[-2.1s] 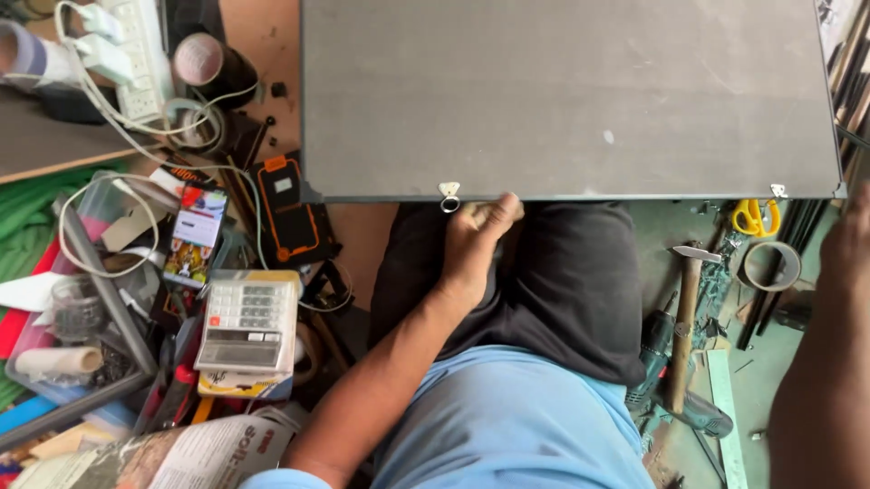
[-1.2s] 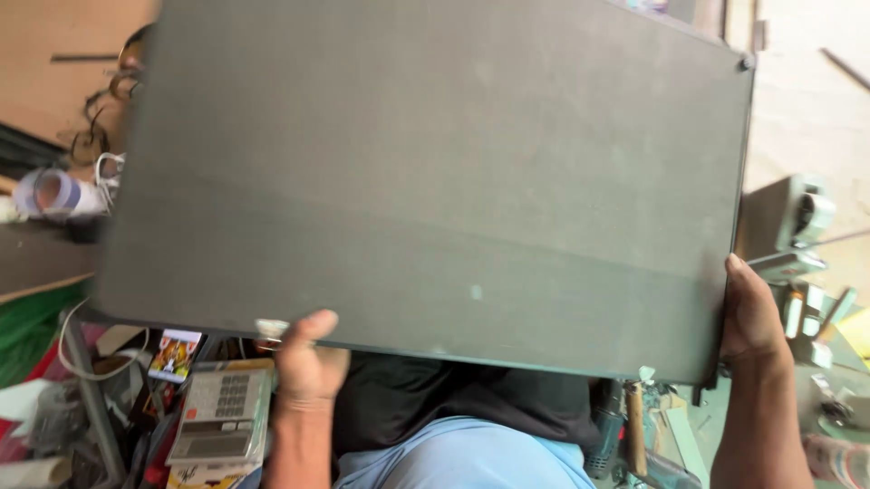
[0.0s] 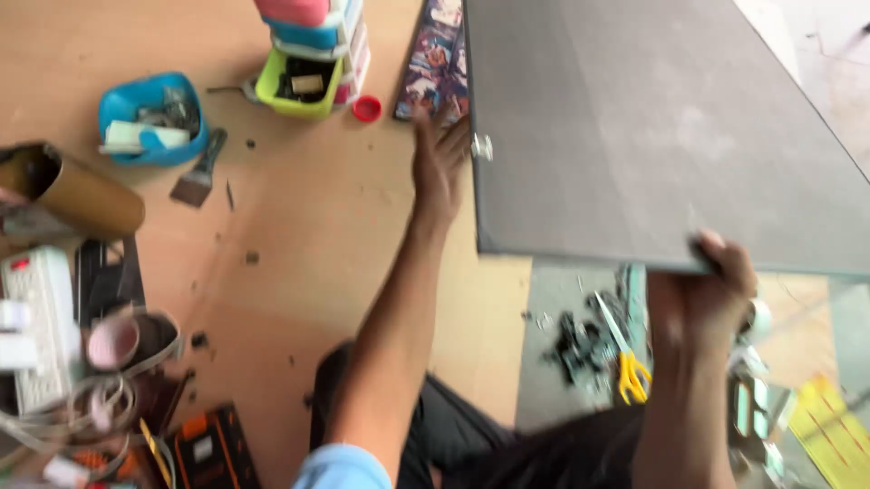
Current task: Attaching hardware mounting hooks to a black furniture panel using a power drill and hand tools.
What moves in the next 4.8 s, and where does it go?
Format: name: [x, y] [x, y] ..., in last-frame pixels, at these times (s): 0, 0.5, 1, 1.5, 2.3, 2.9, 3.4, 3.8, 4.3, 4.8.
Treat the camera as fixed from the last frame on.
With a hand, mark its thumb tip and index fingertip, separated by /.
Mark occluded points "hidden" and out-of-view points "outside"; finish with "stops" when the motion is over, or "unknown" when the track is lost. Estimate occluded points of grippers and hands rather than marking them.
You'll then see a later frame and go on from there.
black framed panel: [639, 115] [585, 23] [571, 59] [522, 80] stops
left hand: [416, 119]/[453, 102] [473, 257]/[441, 223] [473, 253]/[445, 216] [474, 247]/[446, 212] [440, 254]/[427, 225] outside outside outside outside outside
right hand: [726, 249]/[713, 247] [560, 26]/[561, 30] [537, 50]/[537, 54] [507, 94]/[494, 126] outside outside outside outside outside outside

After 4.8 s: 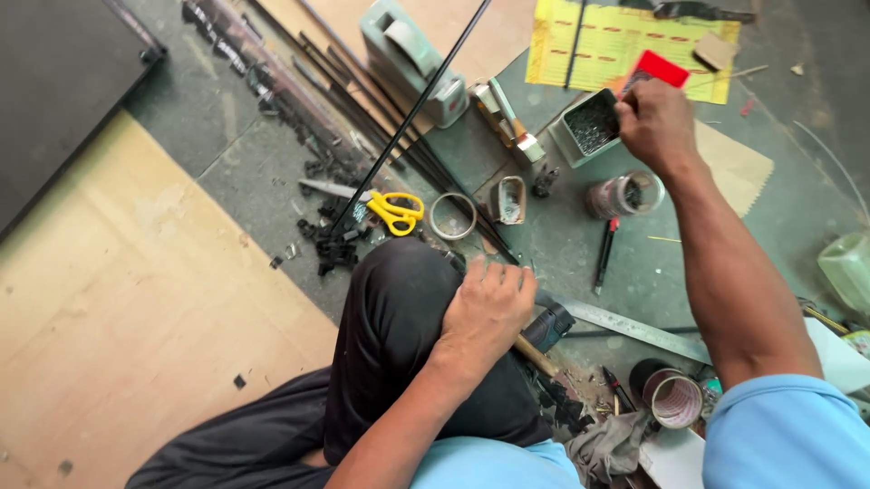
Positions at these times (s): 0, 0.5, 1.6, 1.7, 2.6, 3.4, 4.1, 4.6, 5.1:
red square tub of nails: [657, 73] [657, 73] [553, 26] outside stops
grey-green square tub of nails: [589, 126] [531, 77] [507, 77] stops
clear plastic jar with label: [625, 196] [625, 196] [625, 196] [625, 196] [601, 109] [559, 133] stops
red round jar lid: [11, 282] [11, 282] [11, 282] [11, 282] [11, 282] [11, 282] [11, 282] outside [107, 312]
left hand: [516, 293]/[523, 269] [515, 290]/[520, 265] [514, 294]/[519, 263] [514, 293]/[518, 264] [530, 291]/[528, 282] [544, 315]/[543, 299] [59, 370]/[40, 361] outside [45, 363]/[50, 357]
right hand: [618, 105]/[628, 105] [556, 50]/[561, 47] [542, 47]/outside unknown

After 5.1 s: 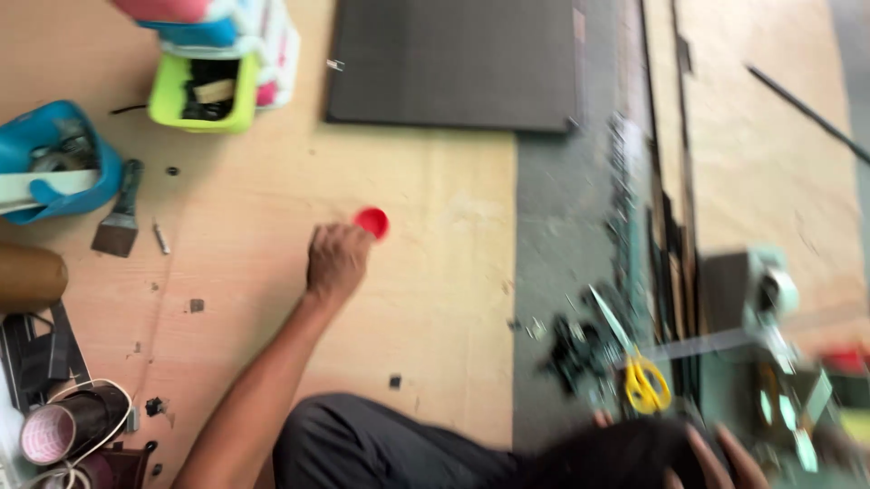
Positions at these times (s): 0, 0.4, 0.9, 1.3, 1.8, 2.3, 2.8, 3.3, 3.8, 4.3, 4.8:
red round jar lid: [371, 223] outside outside outside outside outside outside outside outside outside outside
left hand: [362, 239]/[364, 237] outside outside outside outside outside outside outside outside outside outside

